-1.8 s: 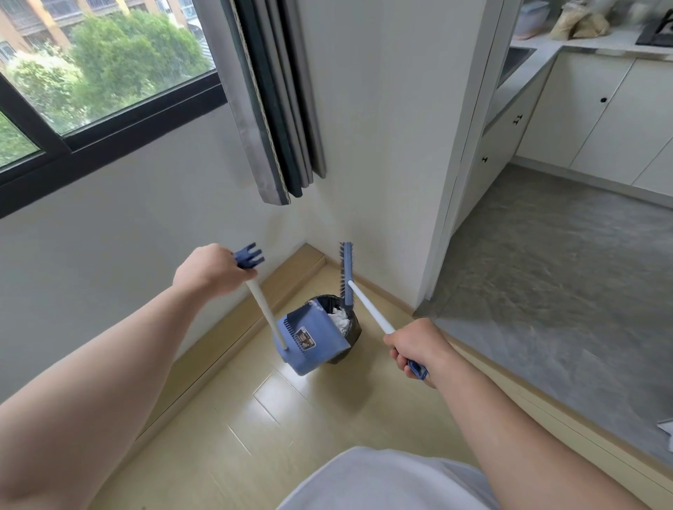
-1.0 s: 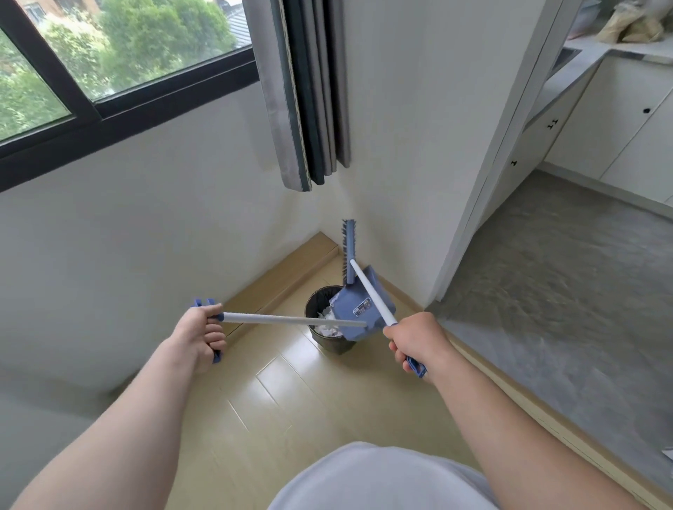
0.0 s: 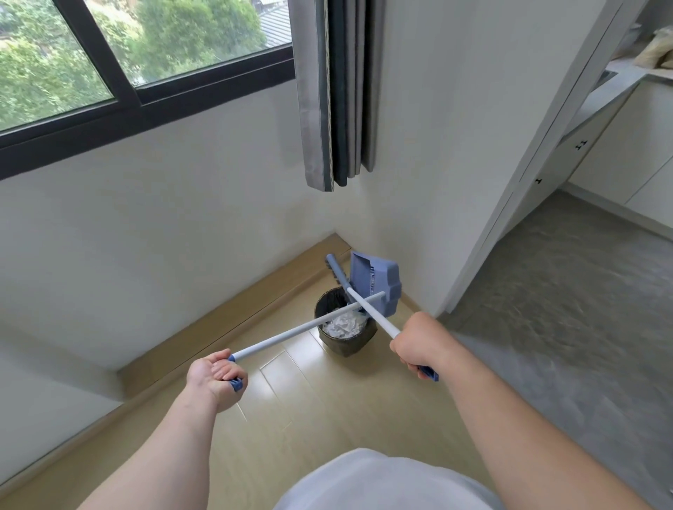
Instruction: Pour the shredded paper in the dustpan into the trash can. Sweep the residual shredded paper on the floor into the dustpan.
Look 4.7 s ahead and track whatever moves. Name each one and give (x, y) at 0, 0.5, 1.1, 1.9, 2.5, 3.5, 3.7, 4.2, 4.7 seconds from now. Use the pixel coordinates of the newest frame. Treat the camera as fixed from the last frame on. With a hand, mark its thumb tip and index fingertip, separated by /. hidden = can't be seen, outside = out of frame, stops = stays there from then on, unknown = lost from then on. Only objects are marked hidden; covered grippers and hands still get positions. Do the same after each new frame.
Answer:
blue long-handled dustpan: (374, 284) (378, 303) (369, 302) (297, 358) outside hidden hidden hidden outside
blue broom with white handle: (355, 295) (338, 287) (350, 260) (326, 298) (277, 463) outside outside outside outside
left hand: (235, 355)/(214, 370) (232, 353)/(211, 363) (255, 279)/(237, 278) (257, 296)/(242, 300) outside unknown
right hand: (408, 349)/(407, 354) (393, 347)/(393, 351) (384, 316)/(384, 324) (361, 360)/(361, 371) outside outside outside outside outside

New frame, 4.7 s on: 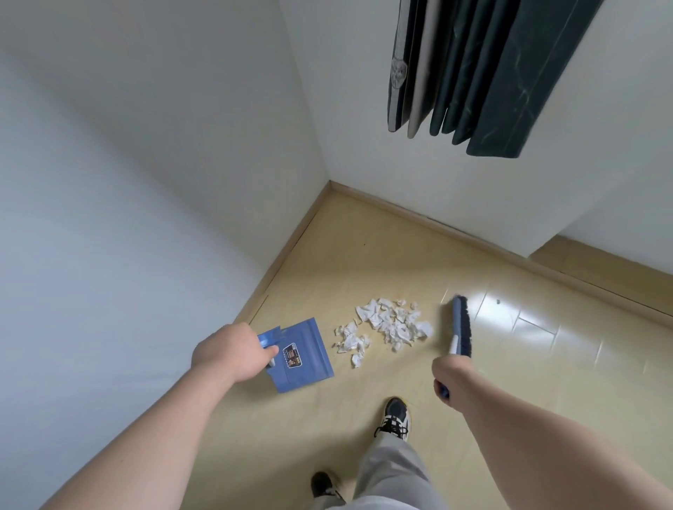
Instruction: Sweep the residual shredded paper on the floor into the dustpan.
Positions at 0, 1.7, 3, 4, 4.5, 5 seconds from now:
blue long-handled dustpan: (297, 355) (256, 375) (226, 363) (218, 353) (219, 359) (280, 353)
blue broom with white handle: (459, 334) (323, 394) (318, 352) (248, 352) (238, 361) (291, 372)
pile of white shredded paper: (387, 324) (360, 335) (308, 342) (295, 339) (308, 335) (376, 306)
left hand: (271, 343)/(248, 358) (226, 358)/(203, 373) (198, 352)/(186, 367) (181, 340)/(162, 357) (186, 343)/(166, 362) (238, 335)/(211, 353)
right hand: (447, 378)/(440, 375) (320, 461)/(315, 462) (319, 405)/(322, 398) (268, 420)/(272, 421) (255, 429)/(257, 436) (318, 498)/(308, 497)

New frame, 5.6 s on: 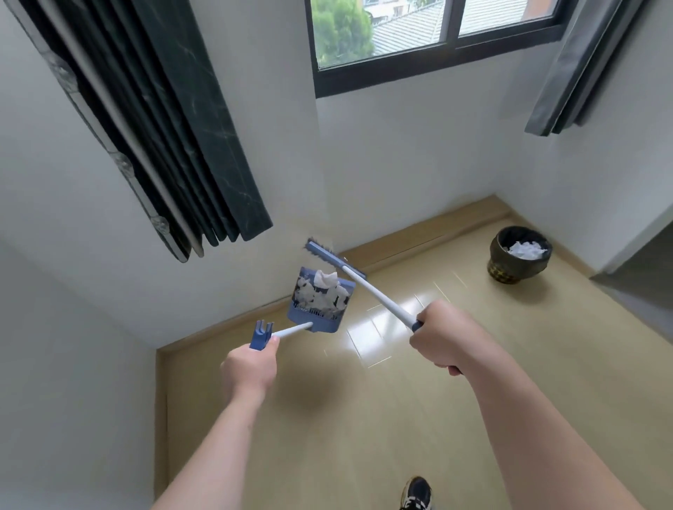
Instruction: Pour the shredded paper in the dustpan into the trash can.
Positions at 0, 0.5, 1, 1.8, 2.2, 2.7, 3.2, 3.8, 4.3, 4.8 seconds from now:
blue long-handled dustpan: (318, 307) (408, 243) (465, 194) (576, 157) (588, 150) (584, 147) stops
blue broom with white handle: (351, 273) (465, 209) (524, 168) (620, 156) (629, 158) (629, 145) (626, 147) (635, 142) stops
pile of white shredded paper: (321, 294) (422, 227) (479, 176) (599, 136) (613, 131) (609, 128) (605, 126) (604, 133) stops
left hand: (272, 335)/(270, 364) (363, 258)/(360, 280) (426, 194)/(421, 209) (539, 140)/(531, 149) (560, 132)/(554, 140) (557, 129)/(550, 136) (554, 126)/(545, 132) (565, 129)/(554, 128) (567, 128)/(555, 125) (574, 131)/(562, 130)
right hand: (433, 338)/(420, 339) (527, 281)/(517, 284) (558, 224)/(552, 229) (643, 197)/(635, 204) (650, 192)/(645, 193) (646, 179)/(643, 177) (642, 180)/(634, 183) stops

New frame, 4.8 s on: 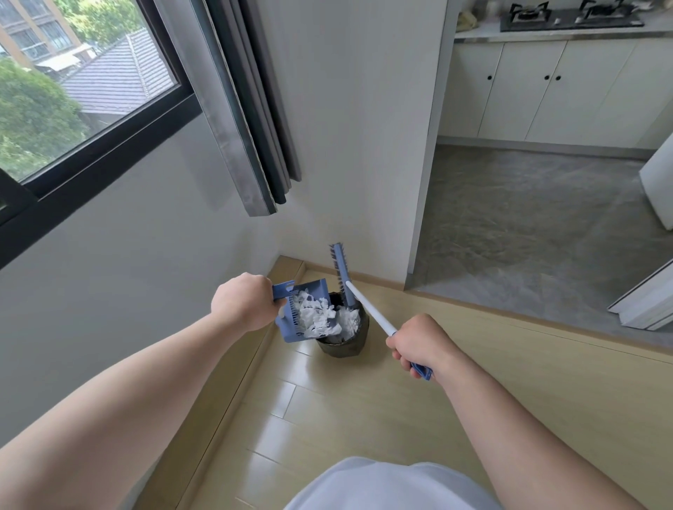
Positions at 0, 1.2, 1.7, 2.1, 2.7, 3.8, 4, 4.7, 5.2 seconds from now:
blue long-handled dustpan: (302, 312) (307, 306) (305, 304) (308, 303) (313, 298) (310, 297) (304, 298) (288, 297) (288, 294)
blue broom with white handle: (353, 289) (360, 294) (362, 294) (364, 296) (367, 294) (365, 294) (363, 287) (353, 283) (347, 303)
pile of white shredded paper: (313, 315) (320, 313) (319, 311) (320, 313) (325, 314) (337, 326) stops
left hand: (279, 294)/(262, 302) (286, 289)/(275, 293) (286, 287)/(271, 292) (288, 288)/(277, 291) (293, 293)/(283, 295) (290, 288)/(279, 289) (276, 288)/(269, 292) (264, 286)/(252, 292) (262, 278)/(247, 288)
right hand: (398, 346)/(394, 352) (404, 356)/(400, 358) (405, 353)/(403, 357) (406, 356)/(404, 360) (409, 354)/(405, 361) (405, 357)/(403, 359) (400, 321)/(402, 345) (399, 358)/(398, 354) (426, 355)/(414, 345)

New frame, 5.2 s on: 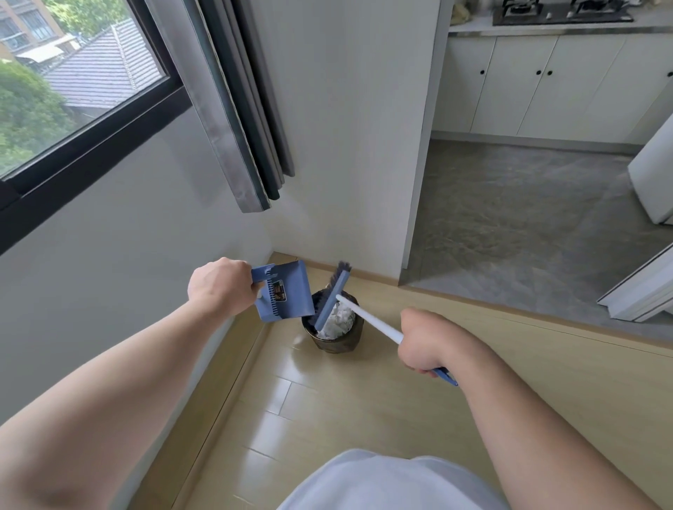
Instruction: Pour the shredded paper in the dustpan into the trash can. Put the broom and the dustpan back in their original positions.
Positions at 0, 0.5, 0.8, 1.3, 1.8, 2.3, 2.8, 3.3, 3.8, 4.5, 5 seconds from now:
blue long-handled dustpan: (284, 291) (288, 287) (293, 293) (293, 290) (296, 295) (284, 280) (282, 280) (269, 299) (303, 394) (398, 406) (387, 405)
blue broom with white handle: (344, 301) (342, 333) (340, 331) (340, 331) (339, 330) (340, 320) (342, 318) (355, 313) (373, 329) (385, 352) (383, 373)
left hand: (257, 276)/(242, 286) (254, 281)/(236, 290) (255, 286)/(234, 297) (246, 288)/(220, 302) (252, 295)/(228, 307) (246, 285)/(230, 296) (233, 271)/(218, 287) (211, 247)/(196, 259) (250, 286)/(238, 287) (376, 330)/(371, 307) (400, 314)/(396, 297)
right hand: (424, 351)/(412, 342) (410, 381)/(408, 379) (402, 373)/(400, 380) (400, 378)/(397, 379) (399, 378)/(396, 379) (396, 366)/(390, 361) (399, 363)/(392, 355) (380, 340)/(364, 333) (339, 269)/(355, 273) (384, 287)/(376, 280) (392, 242)/(405, 268)

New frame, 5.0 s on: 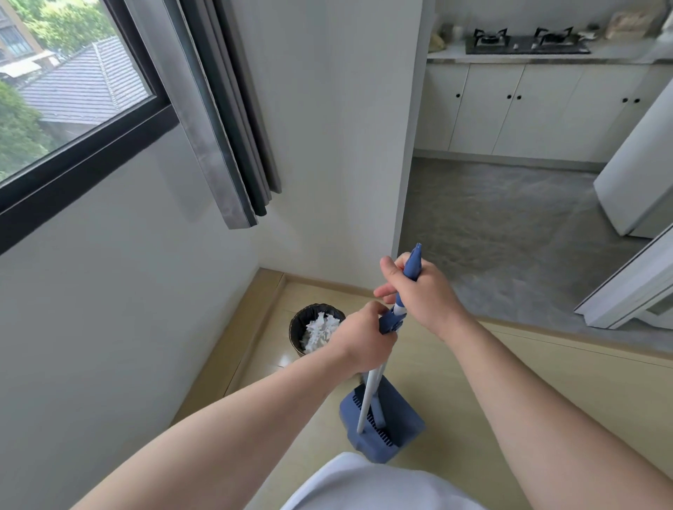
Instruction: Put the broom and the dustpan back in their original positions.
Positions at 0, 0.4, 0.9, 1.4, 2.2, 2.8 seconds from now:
blue long-handled dustpan: (381, 420) (376, 415) (419, 395) (416, 425) (398, 351) (415, 357)
blue broom with white handle: (376, 387) (381, 382) (417, 367) (413, 395) (403, 341) (422, 342)
left hand: (391, 328)/(386, 311) (397, 330)/(395, 308) (421, 325)/(421, 296) (427, 345)/(410, 319) (323, 319)/(323, 306) (312, 318)/(315, 303)
right hand: (382, 257)/(395, 282) (387, 263)/(396, 286) (408, 260)/(438, 275) (423, 247)/(437, 280) (421, 297)/(412, 299) (447, 283)/(452, 277)

